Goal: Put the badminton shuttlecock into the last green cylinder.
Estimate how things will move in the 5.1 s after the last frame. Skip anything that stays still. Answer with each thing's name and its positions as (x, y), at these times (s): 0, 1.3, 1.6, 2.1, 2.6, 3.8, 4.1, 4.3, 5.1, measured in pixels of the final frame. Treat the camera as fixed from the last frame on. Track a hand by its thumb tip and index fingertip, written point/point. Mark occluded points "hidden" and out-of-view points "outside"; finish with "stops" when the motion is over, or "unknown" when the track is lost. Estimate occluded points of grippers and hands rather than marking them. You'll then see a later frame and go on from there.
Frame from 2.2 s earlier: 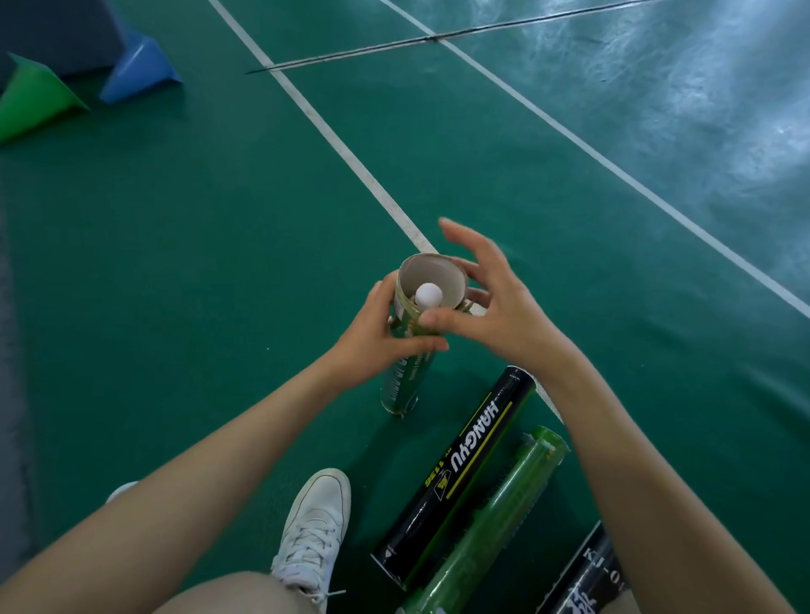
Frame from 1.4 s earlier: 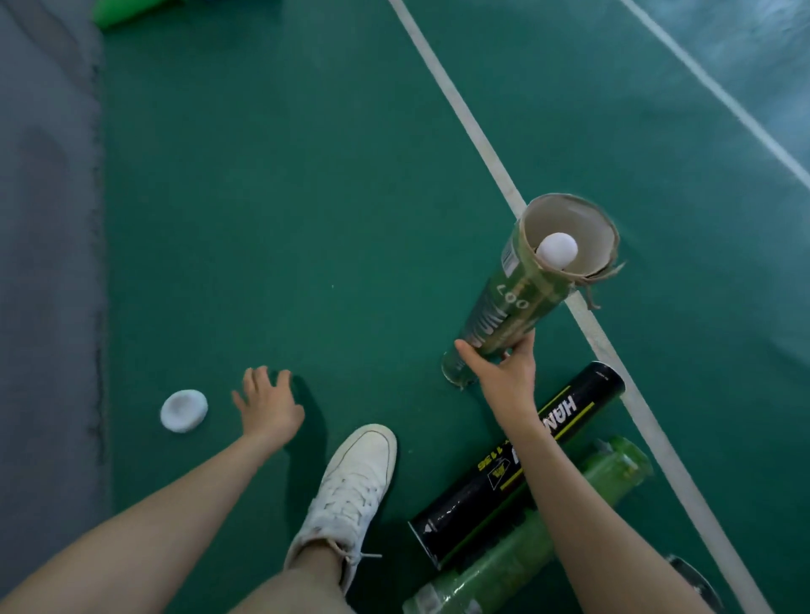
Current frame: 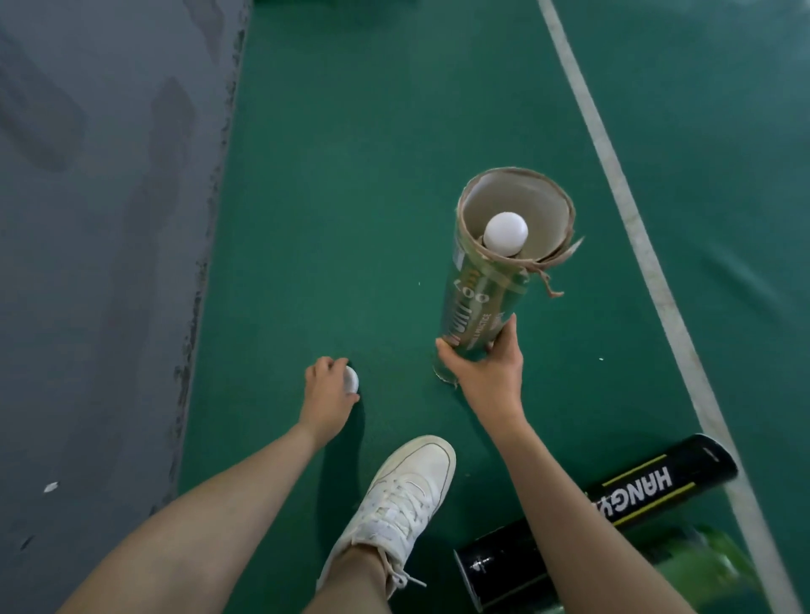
green shuttlecock tube with a torn rim: (485, 291) (714, 367) (748, 372) (690, 371) (703, 387) (715, 381) (711, 385) (713, 388) (726, 383)
white round tube lid: (346, 380) hidden hidden hidden hidden outside outside hidden hidden
left hand: (357, 392)/(342, 358) outside outside (775, 360)/(791, 259) (789, 378)/outside outside outside outside outside/(807, 298)
right hand: (438, 346)/(469, 318) (764, 307)/outside (793, 267)/outside (765, 302)/(794, 223) outside/(797, 243) outside outside outside outside/(778, 271)

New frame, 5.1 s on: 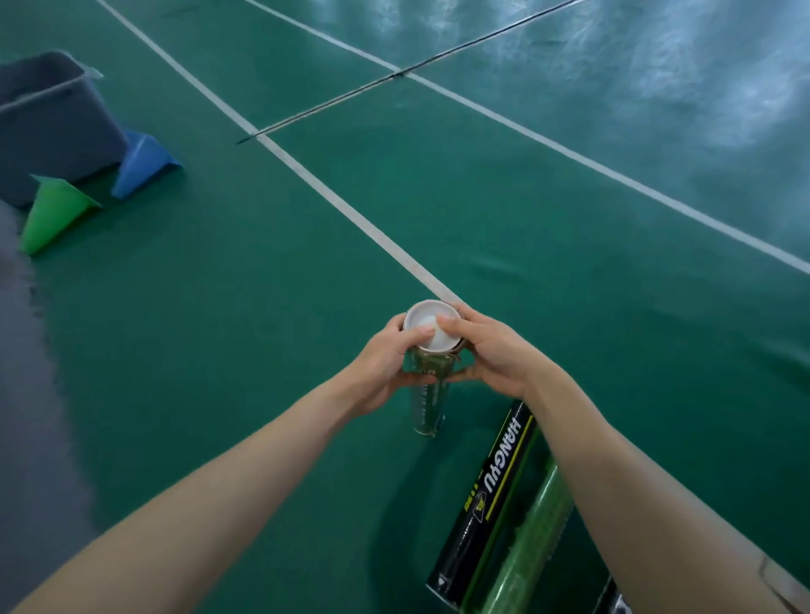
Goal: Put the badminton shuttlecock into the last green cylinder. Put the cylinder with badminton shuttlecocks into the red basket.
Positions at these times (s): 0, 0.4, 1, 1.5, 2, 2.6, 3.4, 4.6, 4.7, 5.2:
green shuttlecock tube with a torn rim: (432, 380) (439, 393) (489, 409) (754, 512) outside outside outside outside outside outside
white round tube lid: (433, 325) (458, 347) (482, 515) outside outside outside hidden hidden hidden hidden
dark tube with white Chinese characters: (613, 599) (613, 599) (613, 599) (613, 599) (613, 599) (613, 599) outside outside outside outside
left hand: (435, 327)/(438, 320) (456, 349)/(463, 340) (484, 525)/(495, 481) outside outside outside outside outside outside outside
right hand: (435, 318)/(422, 314) (464, 330)/(445, 335) (493, 440)/(485, 435) outside/(776, 599) outside outside outside outside outside outside

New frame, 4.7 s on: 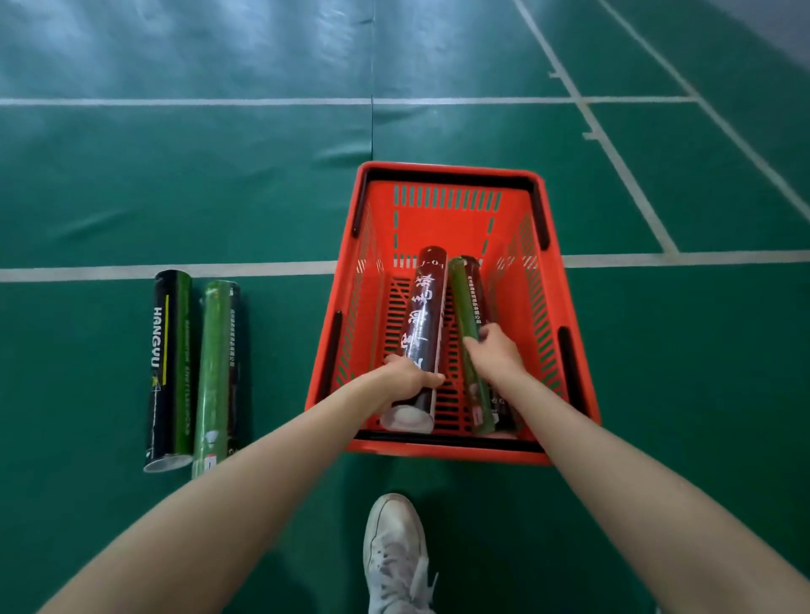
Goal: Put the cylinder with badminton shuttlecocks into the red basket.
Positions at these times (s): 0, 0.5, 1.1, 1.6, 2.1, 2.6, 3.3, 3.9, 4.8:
black and green HANGYU tube: (171, 367) (171, 367) (171, 367) (170, 363) (172, 361) (136, 275) (395, 265) (400, 310) (386, 316)
light green shuttlecock tube: (216, 379) (216, 379) (216, 379) (217, 381) (223, 377) (210, 283) (463, 272) (441, 326) (442, 330)
dark tube with white Chinese characters: (421, 337) (402, 336) (378, 357) stops
left hand: (447, 370)/(389, 363) (402, 386)/(375, 352) (248, 326)/(253, 317) (152, 434)/(125, 436) (185, 423)/(161, 439) (116, 335)/(147, 351) (390, 323)/(387, 343) (412, 349)/(365, 359) (393, 372)/(388, 349)
right hand: (464, 336)/(476, 335) (403, 348)/(409, 328) (293, 305)/(294, 289) (197, 418)/(234, 386) (203, 436)/(250, 398) (180, 323)/(218, 290) (453, 316)/(486, 276) (430, 347)/(468, 321) (425, 380)/(456, 354)

